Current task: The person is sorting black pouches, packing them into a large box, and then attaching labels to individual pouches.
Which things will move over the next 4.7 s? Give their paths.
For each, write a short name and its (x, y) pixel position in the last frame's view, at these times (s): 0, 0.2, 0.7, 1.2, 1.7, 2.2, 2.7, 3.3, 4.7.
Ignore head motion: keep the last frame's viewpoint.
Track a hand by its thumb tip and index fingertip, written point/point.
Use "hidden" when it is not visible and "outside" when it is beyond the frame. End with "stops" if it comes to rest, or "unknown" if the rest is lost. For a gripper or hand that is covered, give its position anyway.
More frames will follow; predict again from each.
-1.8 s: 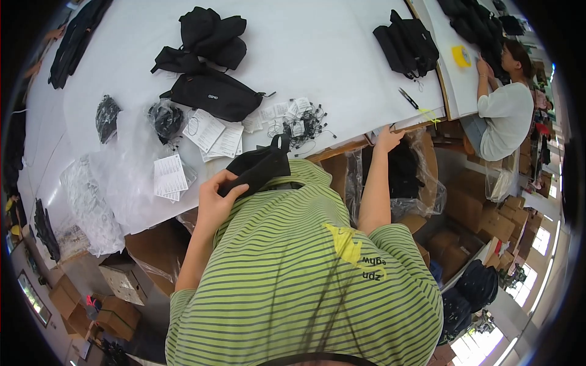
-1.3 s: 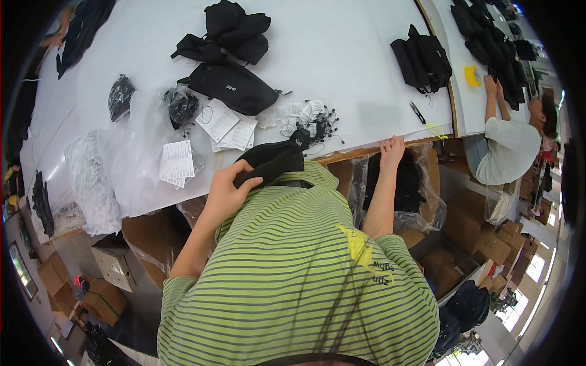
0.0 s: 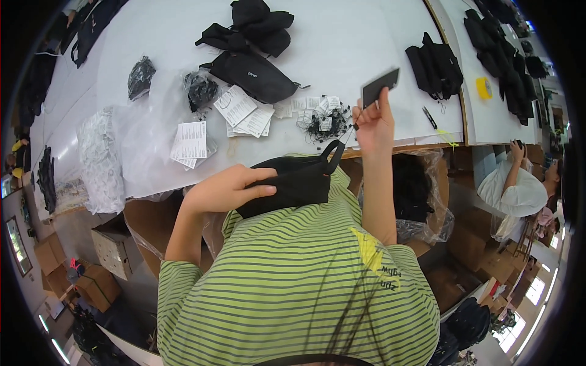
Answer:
black zippered pouch: (288, 183) (289, 185) (318, 149) (329, 163) (356, 143) (332, 98) (331, 108) (339, 128) (296, 87)
black and white hang tag: (381, 87) (343, 93) (330, 102) hidden hidden hidden hidden hidden hidden
left hand: (275, 189)/(270, 184) (278, 193)/(273, 189) (298, 160)/(291, 147) (319, 137)/(318, 135) (310, 88)/(306, 85) (313, 110)/(302, 97) (323, 98)/(319, 96) (333, 108)/(332, 108) (260, 45)/(262, 45)
right hand: (392, 97)/(375, 100) (349, 90)/(334, 101) (341, 107)/(349, 120) (341, 174)/(349, 174) (377, 163)/(377, 158) (357, 125)/(358, 118) (359, 87)/(349, 83) (366, 81)/(370, 78) (334, 117)/(339, 94)

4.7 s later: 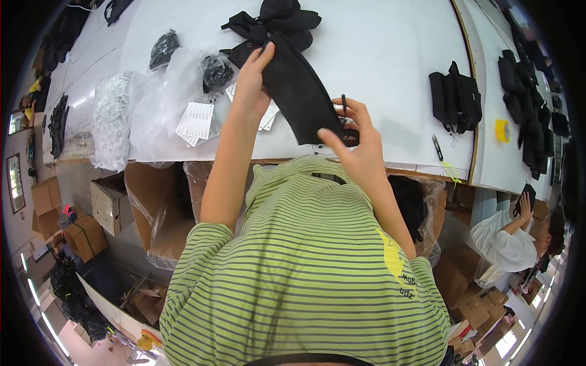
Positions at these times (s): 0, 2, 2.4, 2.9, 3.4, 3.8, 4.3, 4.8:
black zippered pouch: (298, 91) (370, 63) stops
black and white hang tag: hidden (246, 94) (241, 89) (242, 95) (263, 106) (302, 123) (312, 122) (308, 131)
black tag string: hidden hidden hidden (345, 113) (367, 110) (326, 115) (331, 113) (320, 110)
left hand: (272, 44)/(277, 43) (241, 97)/(232, 90) (235, 91)/(230, 88) (236, 101)/(213, 91) (273, 108)/(269, 97) (313, 124)/(305, 118) (312, 119)/(312, 117) (314, 112)/(314, 111)
right hand: (327, 129)/(337, 107) (502, 162)/(502, 139) (307, 119)/(314, 119) (337, 110)/(340, 110) (377, 105)/(376, 105) (329, 119)/(332, 118) (332, 117)/(335, 114) (323, 112)/(325, 111)

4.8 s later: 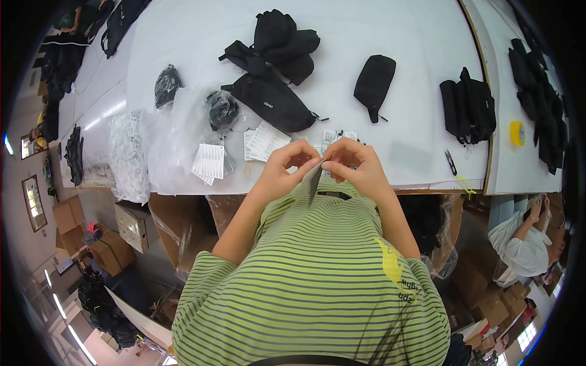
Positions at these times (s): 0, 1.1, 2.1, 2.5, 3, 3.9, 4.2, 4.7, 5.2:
black zippered pouch: (273, 102) (284, 139) (318, 173) (323, 171) (321, 192) (322, 191) (321, 202) (333, 206) (337, 216)
black and white hang tag: (312, 181) (390, 121) (360, 173) (348, 190) (349, 172) (349, 183) (347, 243) (367, 222) (367, 202)
black tag string: (322, 160) (403, 131) (365, 168) (352, 181) (342, 189) (337, 199) (360, 224) (390, 232) (395, 210)
left hand: (317, 162)/(317, 160) (286, 138)/(284, 128) (317, 176)/(317, 172) (313, 181)/(315, 177) (338, 198)/(335, 194) (324, 194)/(328, 188) (323, 199)/(344, 191) (314, 210)/(315, 195) (315, 223)/(312, 214)
right hand: (325, 163)/(327, 160) (399, 133)/(395, 132) (333, 185)/(337, 181) (354, 186)/(356, 181) (353, 184)/(352, 183) (342, 199)/(346, 198) (375, 219)/(371, 212) (418, 222)/(401, 221) (389, 200)/(359, 179)

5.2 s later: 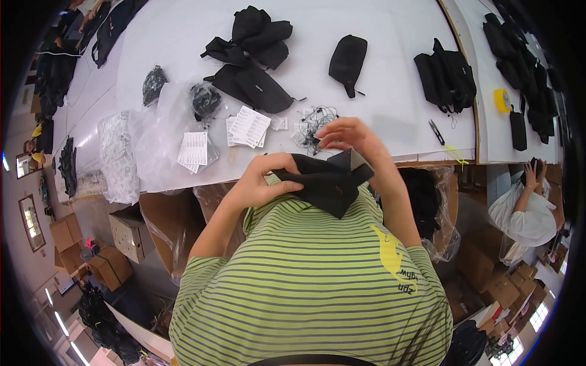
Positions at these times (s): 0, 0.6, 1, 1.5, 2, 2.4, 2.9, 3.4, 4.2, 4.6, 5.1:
black zippered pouch: (320, 183) (283, 177) (303, 181) (305, 188) (309, 189) (307, 180) (326, 179) (325, 167) (316, 127) (303, 112) (326, 144)
black and white hang tag: (348, 161) (391, 178) (421, 121) (373, 105) (353, 116) (353, 108) hidden hidden hidden hidden hidden
black tag string: (374, 152) (379, 146) (381, 144) (358, 138) (358, 139) (358, 140) hidden hidden hidden hidden hidden
left hand: (296, 188)/(292, 178) (265, 180)/(263, 174) (286, 192)/(282, 182) (294, 203)/(289, 194) (296, 200)/(289, 195) (294, 193)/(290, 184) (311, 175)/(311, 169) (277, 123)/(279, 114) (277, 114)/(273, 97) (303, 112)/(298, 102) (334, 141)/(331, 126)
right hand: (365, 139)/(332, 129) (382, 193)/(375, 155) (426, 117)/(417, 119) (383, 97)/(373, 103) (363, 107)/(348, 118) (363, 101)/(353, 116) (324, 177)/(335, 171) (343, 185)/(355, 181) (335, 151)/(341, 145) (353, 132)/(346, 134) (358, 98)/(358, 89)

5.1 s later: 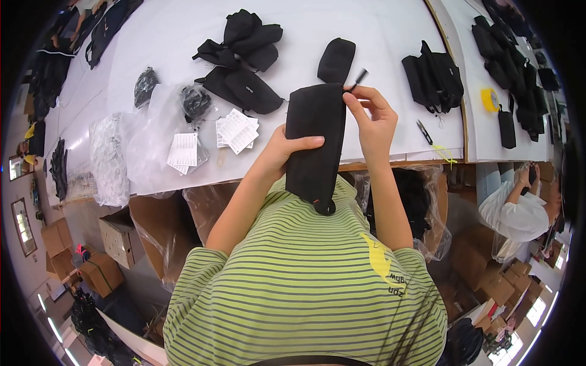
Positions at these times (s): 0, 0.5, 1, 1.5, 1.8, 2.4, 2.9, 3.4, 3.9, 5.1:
black zippered pouch: (315, 142) (273, 109) (329, 65) (347, 64) stops
black zippered pouch: (254, 91) (254, 91) (254, 91) (254, 91) (254, 91) (254, 91) (254, 91) (254, 91) (254, 91) (283, 99)
black and white hang tag: hidden hidden (240, 128) (240, 128) (240, 127) (256, 127) (277, 131) (269, 127) (266, 133) (302, 101)
black tag string: hidden hidden hidden hidden (290, 102) (285, 122) (293, 119) (286, 114) (271, 111) (309, 96)
left hand: (322, 138)/(320, 125) (270, 98)/(280, 100) (249, 119)/(237, 111) (237, 134)/(220, 123) (235, 131)/(222, 123) (270, 128)/(256, 122) (284, 129)/(279, 128) (278, 128)/(274, 123) (267, 110)/(268, 114) (271, 111)/(286, 95)
right hand: (346, 96)/(346, 87) (310, 158)/(313, 154) (343, 91)/(348, 83) (326, 126)/(329, 123) (292, 114)/(294, 111) (288, 120)/(289, 121) (293, 124)/(296, 121) (288, 120)/(290, 115) (276, 113)/(279, 112) (308, 104)/(308, 103)

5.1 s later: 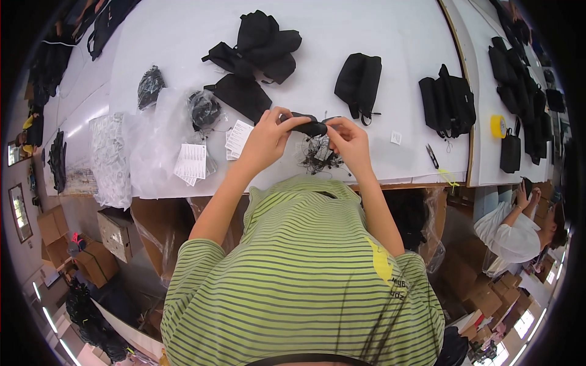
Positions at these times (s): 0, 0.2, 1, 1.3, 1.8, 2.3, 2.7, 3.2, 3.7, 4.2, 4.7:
black zippered pouch: (302, 125) (291, 131) (287, 142) (289, 146) (294, 158) (295, 158) (295, 153) (312, 177) (314, 173) (316, 175) (287, 159)
black and white hang tag: (321, 127) (326, 122) (305, 157) (314, 144) (311, 132) (318, 126) (325, 121) (324, 136) (351, 128) (370, 130) (325, 188)
black tag string: (328, 122) (324, 125) (307, 140) (327, 140) (315, 147) (312, 141) (329, 150) (360, 165) (382, 162) (388, 159) hidden
left hand: (287, 134)/(305, 120) (294, 145)/(293, 132) (278, 144)/(277, 141) (285, 146)/(286, 143) (310, 152)/(311, 156) (311, 149)/(311, 150) (308, 141)/(307, 127) (295, 181)/(298, 168) (295, 186)/(293, 175) (299, 181)/(294, 172) (272, 163)/(268, 158)
right hand: (326, 130)/(326, 128) (308, 141)/(308, 136) (305, 149)/(308, 144) (336, 139)/(338, 135) (318, 140)/(321, 148) (317, 138)/(320, 143) (320, 155)/(327, 162) (389, 145)/(376, 158) (415, 145)/(403, 155) (412, 152)/(400, 150) (326, 180)/(314, 172)

